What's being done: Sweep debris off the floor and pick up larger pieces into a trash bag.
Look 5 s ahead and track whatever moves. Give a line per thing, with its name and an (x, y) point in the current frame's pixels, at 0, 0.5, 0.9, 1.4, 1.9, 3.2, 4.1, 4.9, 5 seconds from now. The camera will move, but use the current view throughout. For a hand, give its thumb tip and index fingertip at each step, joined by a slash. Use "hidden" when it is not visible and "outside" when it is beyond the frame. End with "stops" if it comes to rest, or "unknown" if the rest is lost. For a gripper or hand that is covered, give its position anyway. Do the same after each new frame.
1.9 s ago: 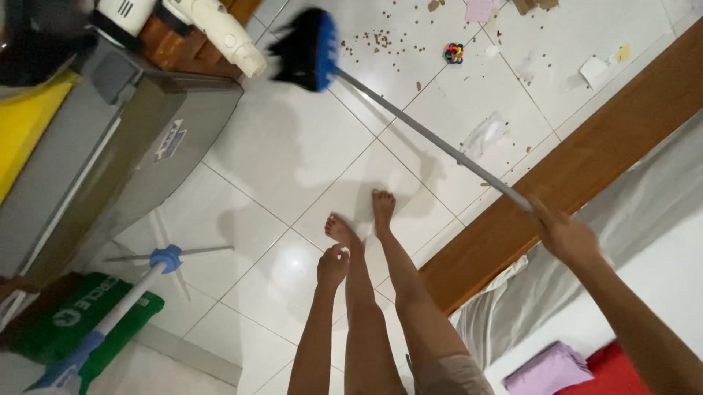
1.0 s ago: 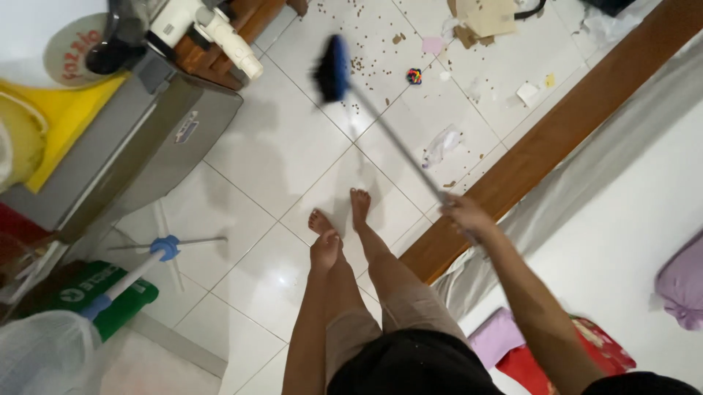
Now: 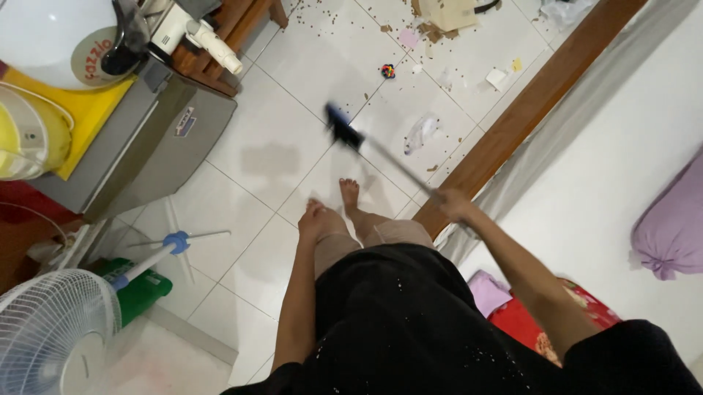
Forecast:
blue broom with gray handle and black bristles: (395, 165) (342, 150) (327, 116) (369, 79) (282, 69) (363, 56) outside outside outside
left hand: (325, 209)/(323, 204) (325, 179)/(322, 174) (285, 150)/(284, 146) (280, 118)/(282, 116) (306, 111)/(306, 112) (309, 100)/(309, 98) outside outside outside
right hand: (437, 205)/(434, 191) (404, 194)/(398, 179) (365, 149)/(365, 140) (413, 158)/(414, 161) (315, 115)/(321, 127) (368, 103)/(371, 112) (449, 27)/(441, 32) (407, 84)/(400, 99) (416, 69)/(410, 86)

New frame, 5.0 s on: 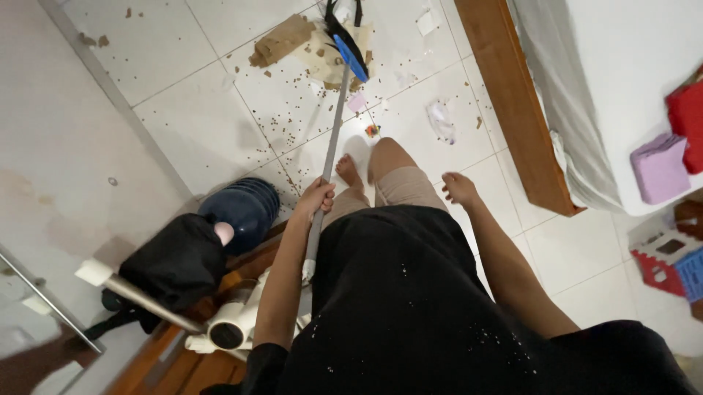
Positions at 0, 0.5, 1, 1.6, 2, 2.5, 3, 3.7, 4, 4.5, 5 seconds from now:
blue broom with gray handle and black bristles: (333, 143) (402, 178) (335, 139) (474, 191) (489, 188) (411, 107) (517, 150) (400, 39) (441, 59) (408, 101) (355, 51)
crumpled white plastic wrapper: (440, 121) (440, 121) (440, 121) (440, 121) (440, 121) (368, 38) (389, 73) (389, 73) (389, 73) (386, 72) (293, 30)
beige bag with black handle: (332, 57) (332, 57) (332, 57) (332, 57) (332, 57) (332, 57) (332, 57) (332, 57) (332, 57) (332, 57) outside
torn brown cardboard piece: (282, 41) (282, 41) (282, 41) (282, 41) (282, 41) (282, 41) (282, 41) (282, 41) (282, 41) (282, 41) (268, 15)
left hand: (336, 185)/(332, 181) (379, 205)/(377, 199) (328, 168)/(319, 166) (455, 218)/(449, 203) (470, 202)/(473, 187) (400, 149)/(391, 130) (502, 166)/(495, 167) (391, 75)/(387, 76) (428, 93)/(413, 90) (391, 135)/(385, 126) (356, 122)/(345, 98)
right hand: (443, 175)/(446, 176) (450, 216)/(452, 218) (451, 250)/(451, 252) (522, 253)/(518, 253) (523, 265)/(518, 266) (531, 238)/(526, 241) (527, 209)/(521, 213) (533, 188)/(528, 193) (528, 182)/(524, 187) (524, 174)/(520, 178) (521, 150)/(518, 153)

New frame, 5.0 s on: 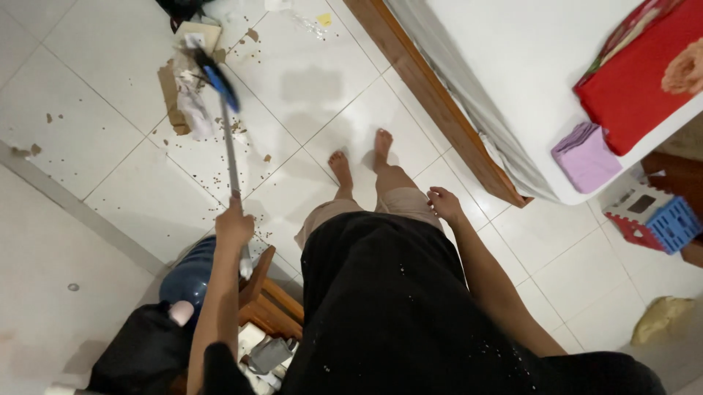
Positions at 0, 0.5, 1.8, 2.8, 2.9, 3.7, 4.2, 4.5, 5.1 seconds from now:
blue broom with gray handle and black bristles: (231, 151) (376, 132) (320, 48) outside (304, 7) outside outside (249, 8) (203, 57)
beige bag with black handle: (194, 53) (115, 69) stops
torn brown cardboard piece: (172, 97) (170, 114) stops
left hand: (249, 219)/(237, 195) (366, 169)/(356, 159) (317, 79)/(322, 86) (274, 68)/(270, 63) (307, 54)/(306, 60) (239, 54)/(219, 52) outside/(316, 8) (267, 57)/(269, 60) (234, 118)/(225, 118)
right hand: (427, 192)/(430, 190) (453, 168)/(456, 167) (410, 83)/(414, 83) outside outside outside outside outside (387, 27)/(391, 27)

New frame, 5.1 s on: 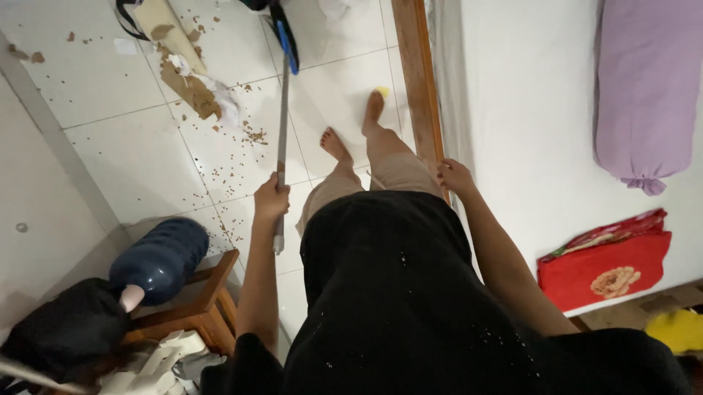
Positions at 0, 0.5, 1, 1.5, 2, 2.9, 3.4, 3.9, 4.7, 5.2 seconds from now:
blue broom with gray handle and black bristles: (283, 121) (302, 127) (307, 132) (302, 128) (293, 131) (299, 126) (321, 87) (344, 70) stops
left hand: (286, 186)/(275, 175) (307, 190)/(295, 179) (306, 216)/(297, 208) (334, 113)/(334, 115) (330, 124)/(333, 131) (332, 123)/(335, 128) (333, 121)/(334, 126) (354, 114)/(348, 109) (356, 112)/(350, 108) (356, 109)/(351, 104)
right hand: (440, 165)/(441, 161) (434, 182)/(436, 178) (406, 150)/(409, 150) (388, 114)/(387, 116) (379, 103)/(386, 97) (390, 107)/(394, 102) (377, 105)/(382, 103) (380, 99)/(381, 99) (378, 93)/(374, 86) (379, 95)/(377, 91)

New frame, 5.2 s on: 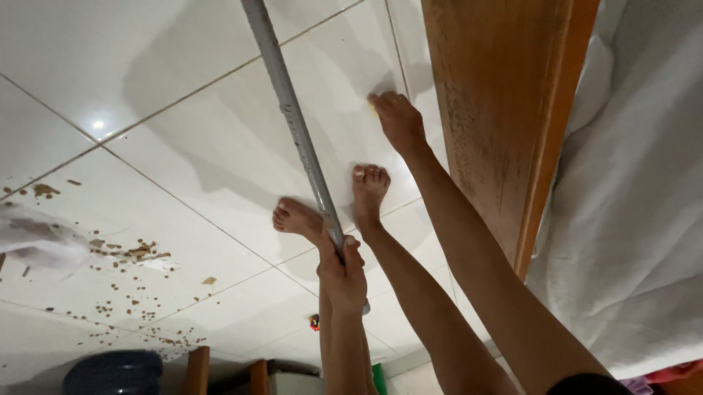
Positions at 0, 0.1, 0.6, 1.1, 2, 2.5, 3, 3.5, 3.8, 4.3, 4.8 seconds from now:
blue broom with gray handle and black bristles: (288, 101) (287, 101) (289, 102) (282, 108) (269, 147) (291, 139) (281, 124) (291, 120) (291, 121) (295, 125) (278, 207)
small yellow scrap: (373, 108) (374, 107) (378, 106) (381, 105) (388, 238) (367, 274) (366, 260) (377, 257) (374, 253) (374, 252) (387, 373)
left hand: (346, 239)/(329, 218) (345, 239)/(326, 217) (343, 240)/(327, 220) (336, 245)/(318, 227) (353, 312)/(349, 292) (356, 279)/(356, 282) (354, 269)/(353, 267) (367, 265)/(366, 262) (364, 261)/(364, 261) (363, 257)/(363, 258) (363, 350)/(357, 347)
right hand: (377, 106)/(371, 100) (376, 106)/(371, 101) (372, 94)/(373, 96) (375, 100)/(393, 113) (392, 226)/(389, 220) (364, 168)/(356, 168) (380, 117)/(379, 119) (381, 120)/(383, 122) (379, 118)/(382, 119) (379, 136)/(386, 134) (423, 297)/(430, 289)

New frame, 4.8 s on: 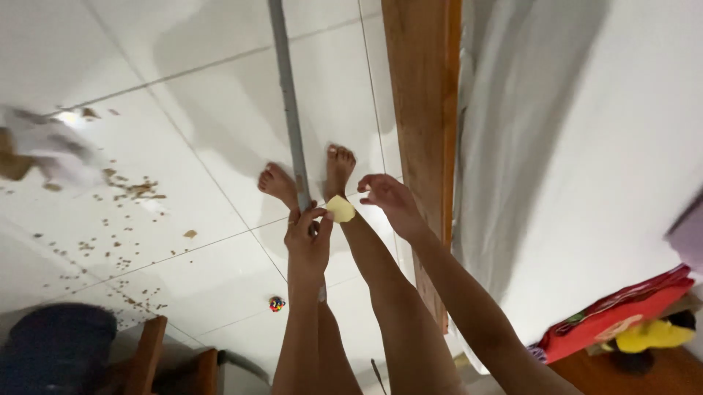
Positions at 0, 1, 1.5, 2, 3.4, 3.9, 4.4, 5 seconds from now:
blue broom with gray handle and black bristles: (291, 110) outside outside outside stops
small yellow scrap: (341, 208) outside outside outside outside hidden hidden hidden
left hand: (327, 212)/(323, 213) outside outside outside unknown
right hand: (367, 193)/(372, 190) outside outside outside unknown

